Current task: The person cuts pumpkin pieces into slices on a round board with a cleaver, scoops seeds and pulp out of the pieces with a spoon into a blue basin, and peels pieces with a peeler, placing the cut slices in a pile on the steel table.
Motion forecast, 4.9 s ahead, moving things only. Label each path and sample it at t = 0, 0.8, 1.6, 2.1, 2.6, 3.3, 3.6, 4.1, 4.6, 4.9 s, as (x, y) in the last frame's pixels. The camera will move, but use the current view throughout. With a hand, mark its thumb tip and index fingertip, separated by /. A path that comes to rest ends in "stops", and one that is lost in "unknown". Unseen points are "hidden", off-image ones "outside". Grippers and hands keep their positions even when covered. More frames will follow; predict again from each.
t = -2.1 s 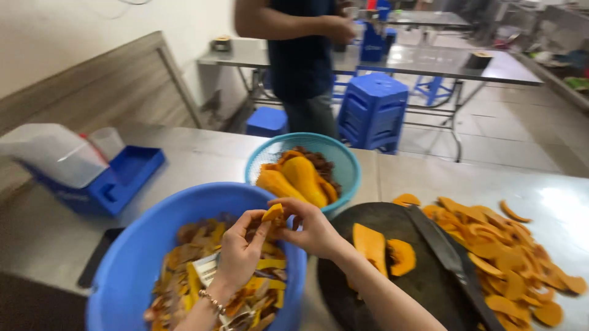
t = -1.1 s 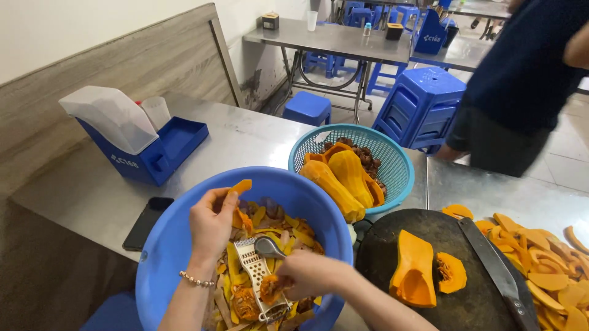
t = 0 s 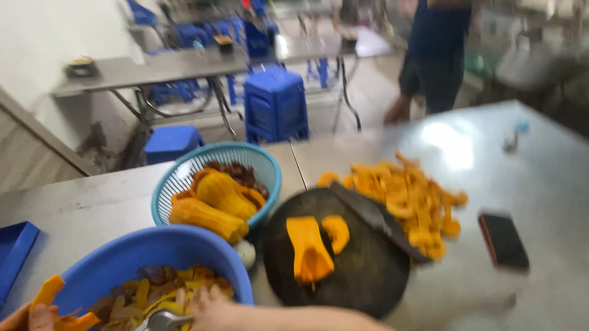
black cleaver: (375, 219) (369, 203) (412, 195) (389, 197) (221, 224) (141, 271) (170, 300) (158, 309) (131, 319) (131, 311)
small curved pumpkin slice: (55, 302) (358, 221) stops
pumpkin end piece with seeds: (336, 234) (336, 234) (342, 225) (346, 203) (207, 263) (145, 310) (82, 300) (28, 327) (25, 330) outside
left hand: (116, 288)/(107, 278) (350, 208)/(343, 201) (339, 226)/(335, 215) (343, 206)/(339, 204) (191, 259)/(200, 242) (123, 293)/(150, 281) (58, 315)/(95, 314) outside/(40, 313) outside/(29, 322) outside/(31, 319)
right hand: outside/(179, 317) (392, 231)/(396, 217) (413, 232)/(407, 236) (395, 235)/(395, 240) (260, 257)/(265, 259) (178, 294)/(184, 302) (192, 299)/(181, 287) (231, 299)/(210, 287) (206, 307)/(192, 296) (205, 301)/(190, 290)

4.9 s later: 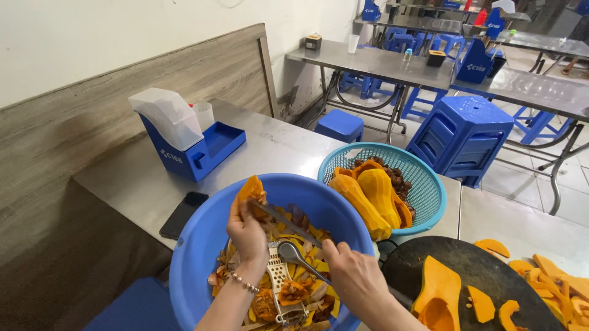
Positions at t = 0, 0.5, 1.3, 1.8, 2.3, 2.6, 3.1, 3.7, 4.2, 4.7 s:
black cleaver: (294, 228) (321, 232) (327, 228) (345, 237) outside outside outside outside outside outside
pumpkin end piece with seeds: (250, 196) (269, 200) (269, 207) (270, 202) (432, 254) outside outside hidden hidden hidden
trimmed pumpkin half: (438, 294) (438, 294) (438, 294) (438, 294) (438, 294) (438, 294) (445, 300) (434, 296) (536, 293) (521, 318)
left hand: (243, 200)/(249, 189) (263, 202)/(268, 198) (262, 206)/(269, 198) (265, 186)/(272, 184) (416, 244)/(415, 246) (515, 303)/(505, 293) (451, 282)/(442, 261) (442, 288)/(413, 254) (524, 294)/(525, 273) (494, 297)/(510, 291)
right hand: (338, 263)/(333, 246) (349, 256)/(348, 245) (350, 271)/(355, 260) (373, 284)/(373, 273) outside outside outside outside outside outside

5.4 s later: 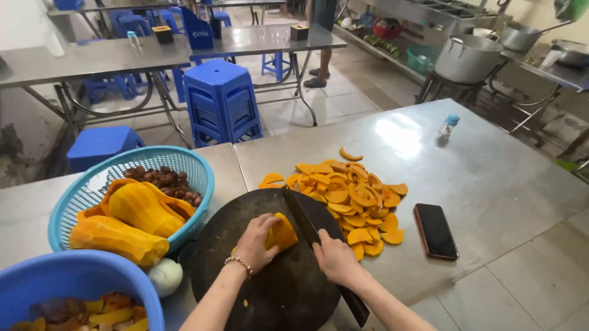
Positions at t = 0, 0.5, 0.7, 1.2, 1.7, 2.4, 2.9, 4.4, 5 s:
black cleaver: (306, 225) (298, 228) (292, 223) (279, 217) (282, 216) (282, 225) (287, 230) (275, 237) (268, 231)
trimmed pumpkin half: (276, 234) (273, 224) (257, 228) (252, 235) (244, 240) (242, 242) (240, 238) (234, 241) (244, 248)
left hand: (278, 244)/(277, 217) (269, 231)/(277, 214) (268, 232)/(277, 215) (275, 225)/(272, 220) (278, 223)/(273, 221) (277, 224)/(275, 225) (269, 224)/(271, 226) (262, 232)/(263, 231) (257, 233)/(258, 233)
right hand: (314, 246)/(319, 242) (316, 258)/(321, 250) (312, 252)/(316, 240) (296, 244)/(299, 232) (306, 250)/(305, 236) (304, 255)/(305, 243) (308, 259)/(309, 245) (295, 264)/(295, 252) (290, 258)/(289, 246)

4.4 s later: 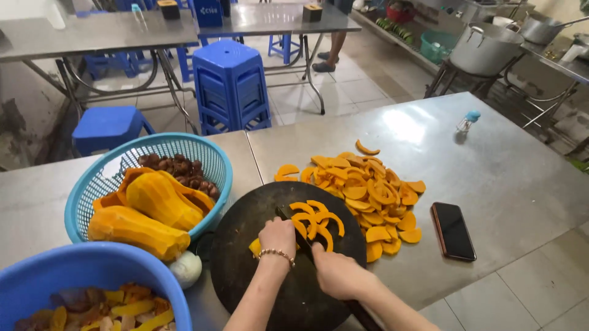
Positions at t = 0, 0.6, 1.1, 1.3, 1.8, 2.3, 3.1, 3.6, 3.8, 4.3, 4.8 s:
black cleaver: (300, 239) (293, 233) (298, 239) (292, 250) (290, 249) (293, 259) (286, 257) (283, 262) (281, 252) (282, 266) (282, 261)
trimmed pumpkin half: (262, 246) (270, 249) (267, 245) (269, 245) (269, 243) (272, 247) (276, 243) (273, 246) (271, 254) (271, 257) (271, 248)
left hand: (285, 232)/(285, 231) (279, 233)/(280, 233) (277, 236)/(279, 234) (278, 240)/(279, 236) (274, 237)/(275, 236) (273, 238)/(274, 237) (268, 240)/(269, 240) (265, 238)/(266, 240) stops
right hand: (321, 268)/(320, 255) (315, 262)/(313, 249) (316, 269)/(318, 256) (312, 272)/(311, 260) (305, 274)/(306, 262) (314, 286)/(313, 269) (301, 286)/(299, 268) (301, 289)/(300, 272) (298, 283)/(298, 269) (298, 287)/(298, 270) (302, 292)/(303, 277)

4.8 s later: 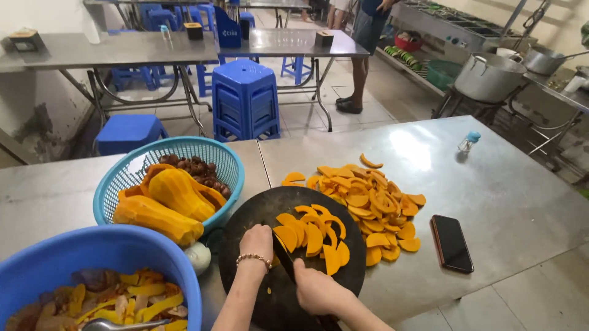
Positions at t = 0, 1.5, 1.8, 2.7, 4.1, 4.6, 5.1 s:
black cleaver: (283, 255) (275, 263) (293, 257) (273, 273) (375, 195) (391, 184) (345, 219)
trimmed pumpkin half: (273, 245) (268, 247) (262, 255) (265, 256) hidden hidden hidden
bunch of fresh pumpkin slices: (314, 235) (314, 235) (314, 235) (314, 235) (362, 211) (360, 185) (354, 194)
left hand: (265, 237)/(265, 238) (258, 240)/(259, 241) (254, 241)/(255, 241) (252, 251)/(252, 249) (337, 178)/(356, 179) (343, 156)/(370, 156) (239, 178)/(232, 173)
right hand: (300, 285)/(301, 272) (294, 291)/(292, 275) (302, 289)/(296, 278) (292, 296)/(291, 283) (383, 209)/(379, 212) (393, 202)/(392, 204) (356, 243)/(355, 236)

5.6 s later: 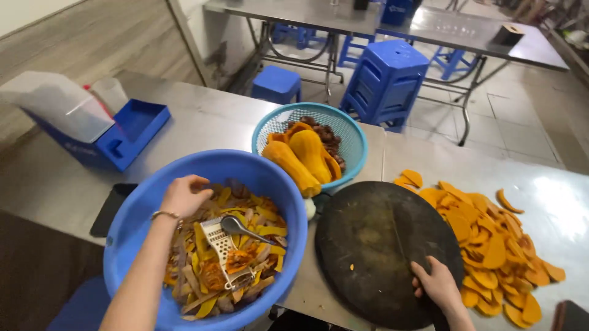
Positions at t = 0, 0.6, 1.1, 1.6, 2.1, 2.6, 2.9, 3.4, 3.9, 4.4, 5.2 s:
black cleaver: (405, 244) (406, 241) (413, 234) (459, 258) (445, 240) (438, 230) (439, 230) (435, 235) (429, 241) (419, 234) (419, 228)
long peeled pumpkin half: (292, 167) (285, 157) (326, 130) (403, 231) (392, 232) (389, 228) (388, 230) (386, 231) (377, 233) (374, 232) (369, 237)
left hand: (209, 189)/(204, 179) (314, 190)/(320, 176) (320, 129)/(317, 113) (377, 255)/(397, 250) (414, 221)/(427, 219) (415, 218)/(422, 216) (411, 219)/(420, 216) (408, 217)/(414, 214) (405, 220)/(405, 217) (405, 218)/(405, 216) (398, 219)/(398, 217)
right hand: (412, 265)/(422, 257) (414, 263)/(430, 255) (417, 261)/(424, 259) (456, 282)/(462, 280) (456, 270)/(460, 261) (441, 267)/(447, 257) (447, 261)/(453, 254) (445, 266)/(451, 258) (437, 274)/(439, 259) (427, 269)/(430, 255) (428, 259)/(434, 252)

